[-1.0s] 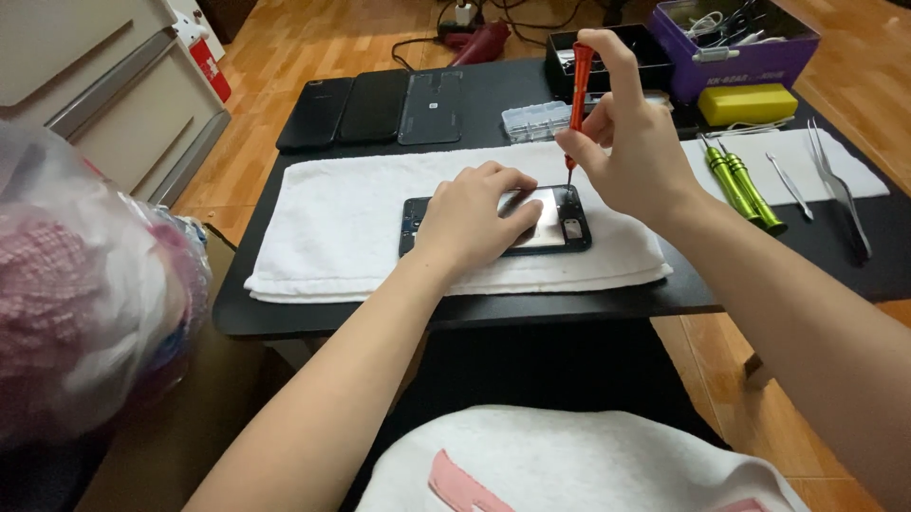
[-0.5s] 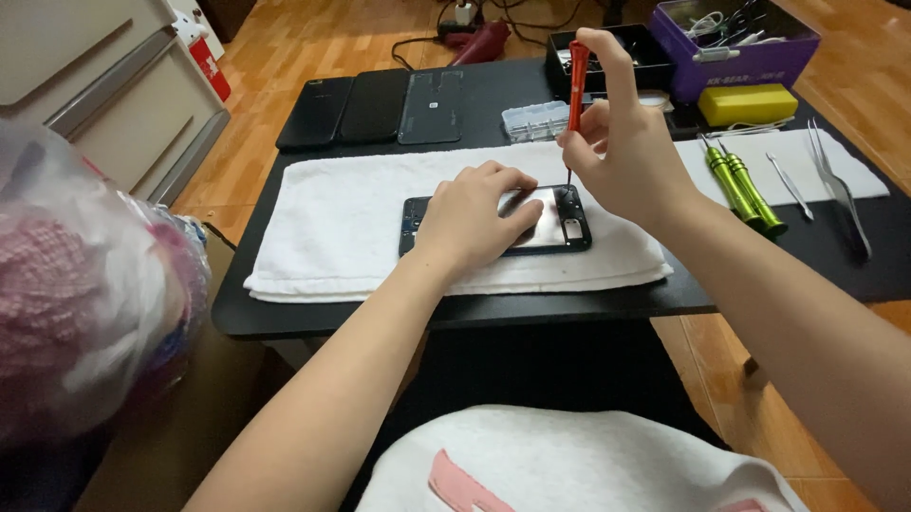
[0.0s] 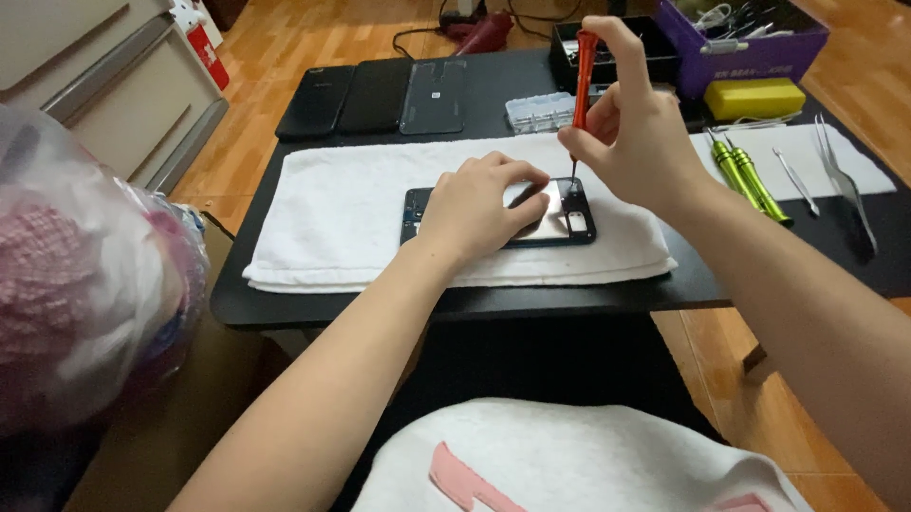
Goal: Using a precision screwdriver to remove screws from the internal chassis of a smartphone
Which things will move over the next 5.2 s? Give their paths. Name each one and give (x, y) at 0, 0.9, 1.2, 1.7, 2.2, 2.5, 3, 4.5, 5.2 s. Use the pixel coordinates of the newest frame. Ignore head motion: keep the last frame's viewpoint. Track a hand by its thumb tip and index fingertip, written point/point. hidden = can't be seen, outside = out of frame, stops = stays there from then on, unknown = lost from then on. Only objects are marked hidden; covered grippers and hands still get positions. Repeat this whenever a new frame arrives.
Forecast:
red precision screwdriver: (581, 100) (586, 97) (589, 95) (599, 88) (606, 69) (604, 65) (651, 86) (666, 111) (618, 99)
left hand: (548, 193)/(548, 183) (572, 206)/(560, 196) (577, 210)/(555, 203) (578, 209)/(556, 204) (574, 178)/(565, 159) (576, 170)/(572, 175) (534, 137)/(530, 144) (503, 111)/(520, 117) (556, 168)/(555, 173)
right hand: (562, 136)/(588, 25) (576, 134)/(594, 25) (577, 129)/(599, 20) (582, 119)/(619, 8) (590, 96)/outside (588, 95)/outside (625, 114)/(686, 19) (637, 136)/(704, 55) (594, 126)/(641, 32)

